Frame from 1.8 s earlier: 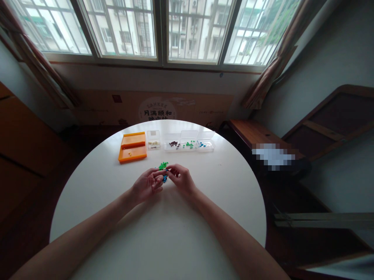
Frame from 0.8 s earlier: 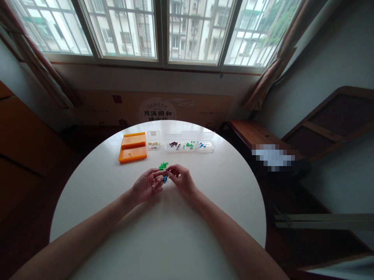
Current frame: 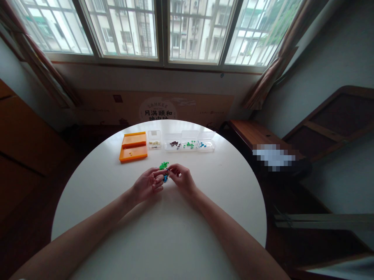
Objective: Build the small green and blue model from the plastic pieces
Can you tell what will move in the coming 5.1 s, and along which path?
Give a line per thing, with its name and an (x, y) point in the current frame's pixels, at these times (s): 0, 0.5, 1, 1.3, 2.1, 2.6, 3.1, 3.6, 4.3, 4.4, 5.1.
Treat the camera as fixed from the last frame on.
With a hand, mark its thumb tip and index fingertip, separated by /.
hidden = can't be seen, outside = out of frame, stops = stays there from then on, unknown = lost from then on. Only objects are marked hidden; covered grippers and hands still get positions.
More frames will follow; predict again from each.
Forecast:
left hand: (160, 169)/(167, 172) (160, 169)/(167, 172) (160, 169)/(167, 170) (160, 169)/(160, 174) (157, 169)/(148, 176) (157, 167)/(150, 175) (156, 165)/(148, 174) (157, 165)/(148, 175) (164, 182)/(163, 176) (164, 183)/(164, 177) (163, 179)/(165, 176)
right hand: (169, 172)/(167, 171) (170, 171)/(168, 170) (170, 171)/(168, 170) (174, 167)/(172, 167) (208, 137)/(209, 136) (195, 144)/(194, 144) (175, 167)/(171, 165) (175, 171)/(173, 171) (165, 174)/(164, 175) stops

